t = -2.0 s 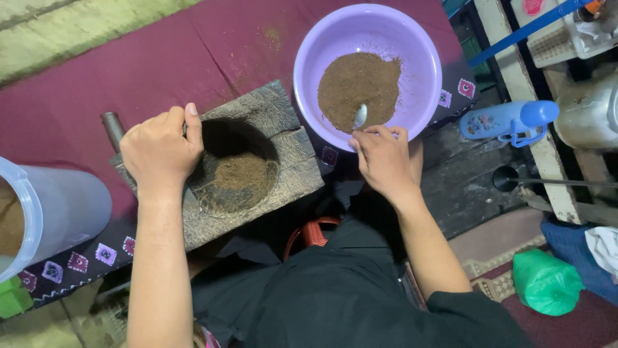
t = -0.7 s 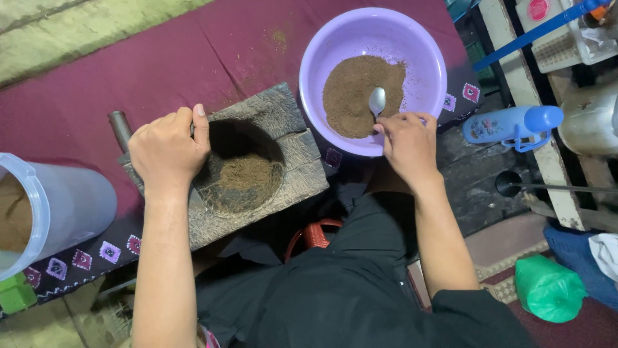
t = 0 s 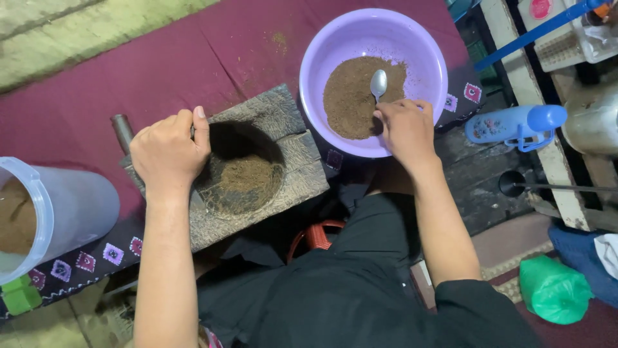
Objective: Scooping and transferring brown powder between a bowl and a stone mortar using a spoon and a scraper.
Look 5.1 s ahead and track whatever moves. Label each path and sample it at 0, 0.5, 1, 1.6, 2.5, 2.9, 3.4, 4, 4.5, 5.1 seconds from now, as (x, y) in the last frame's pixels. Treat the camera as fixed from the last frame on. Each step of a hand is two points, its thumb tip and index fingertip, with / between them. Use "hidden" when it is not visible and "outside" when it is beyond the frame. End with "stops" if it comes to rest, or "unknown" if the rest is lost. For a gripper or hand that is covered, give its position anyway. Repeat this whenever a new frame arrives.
metal spoon: (378, 94) (362, 108) (373, 107) (346, 114) (347, 110) (360, 94) (367, 92) (361, 115) (362, 118) (377, 113)
right hand: (375, 113)/(376, 111) (371, 133)/(368, 133) (380, 129)/(374, 127) (355, 131)/(350, 129) (355, 126)/(352, 127) (364, 112)/(362, 111) (374, 107)/(371, 107) (368, 138)/(365, 133) (374, 140)/(367, 140) (383, 127)/(381, 125)

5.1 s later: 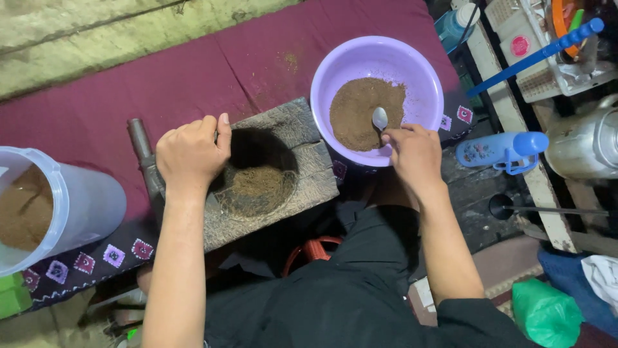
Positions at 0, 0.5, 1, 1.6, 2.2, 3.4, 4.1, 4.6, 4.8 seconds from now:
metal spoon: (381, 127) (278, 173) (239, 166) (243, 184) (245, 162) (267, 179) (261, 193) (279, 167) (299, 143)
left hand: (222, 120)/(209, 140) (221, 113)/(212, 136) (222, 113)/(213, 129) (222, 112)/(213, 129) (222, 112)/(213, 127) (220, 113)/(211, 131) stops
right hand: (387, 139)/(385, 138) (310, 192)/(303, 186) (262, 177)/(248, 167) (281, 178)/(260, 185) (288, 162)/(264, 166) (303, 178)/(297, 177) (284, 179)/(290, 180) (301, 141)/(296, 153) (321, 114)/(320, 128)

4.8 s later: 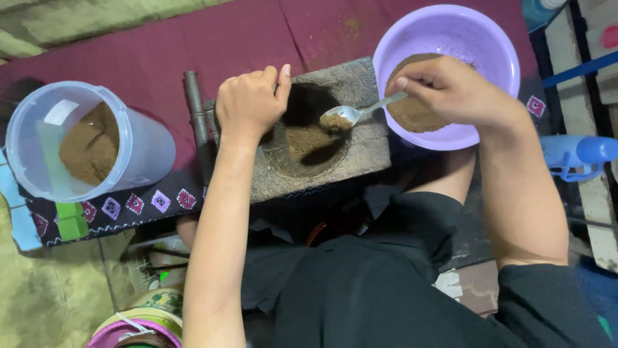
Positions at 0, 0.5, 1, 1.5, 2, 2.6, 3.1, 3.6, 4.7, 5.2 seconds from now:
metal spoon: (363, 111) (465, 82) (447, 97) (440, 95) (432, 100) (421, 98) (417, 99) (433, 94) (431, 111) (424, 97)
right hand: (395, 82)/(388, 98) (496, 107)/(489, 83) (465, 114)/(462, 110) (447, 114)/(447, 115) (437, 125)/(436, 120) (424, 126)/(426, 121) (429, 120)/(427, 115) (441, 114)/(440, 112) (438, 129)/(437, 130) (426, 116)/(430, 120)

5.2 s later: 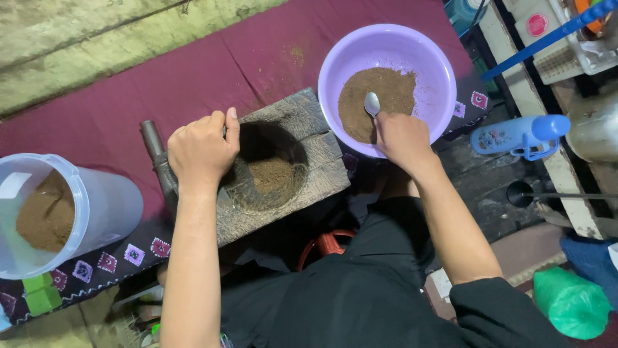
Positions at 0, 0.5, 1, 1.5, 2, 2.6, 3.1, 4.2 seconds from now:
metal spoon: (374, 110) (378, 96) (397, 102) (375, 112) (378, 108) (388, 102) (380, 109) (362, 104)
right hand: (379, 127)/(384, 130) (385, 112)/(389, 114) (399, 119)/(403, 118) (385, 132)/(383, 127) (396, 126)/(391, 120) (404, 125)/(400, 120) (401, 127)/(392, 122) (376, 122)/(370, 118)

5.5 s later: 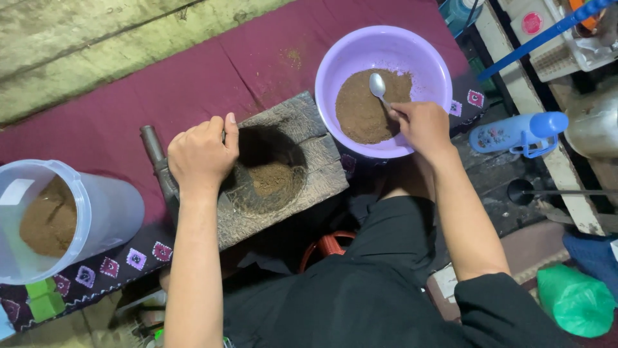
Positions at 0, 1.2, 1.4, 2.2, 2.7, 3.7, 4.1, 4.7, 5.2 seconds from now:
metal spoon: (381, 97) (394, 98) (385, 115) (364, 115) (378, 88) (259, 149) (260, 157) (271, 164) (263, 174)
right hand: (396, 117)/(392, 110) (396, 123)/(395, 119) (393, 131)/(389, 126) (383, 131)/(375, 131) (395, 117)/(395, 117) (286, 154)/(278, 154) (295, 160)/(293, 170) (304, 153)/(297, 161) (290, 167)/(289, 177)

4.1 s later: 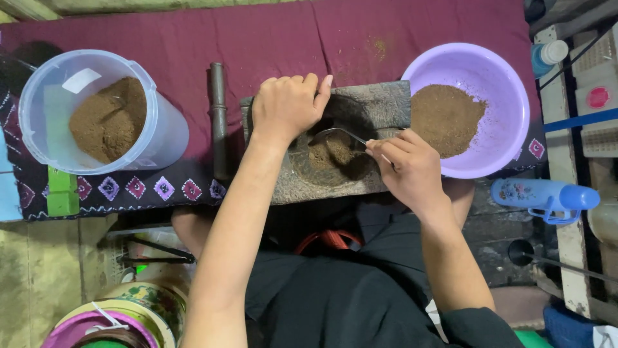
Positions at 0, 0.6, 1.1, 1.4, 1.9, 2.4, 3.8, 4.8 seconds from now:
metal spoon: (344, 132) (355, 143) (343, 149) (360, 145) (356, 144) (349, 154) (353, 157) (467, 112)
right hand: (377, 147)/(374, 156) (392, 143)/(385, 148) (373, 152)/(368, 161) (399, 149)/(390, 152) (392, 159)/(386, 157) (383, 164)/(378, 164) (396, 147)/(395, 158) (493, 125)/(487, 126)

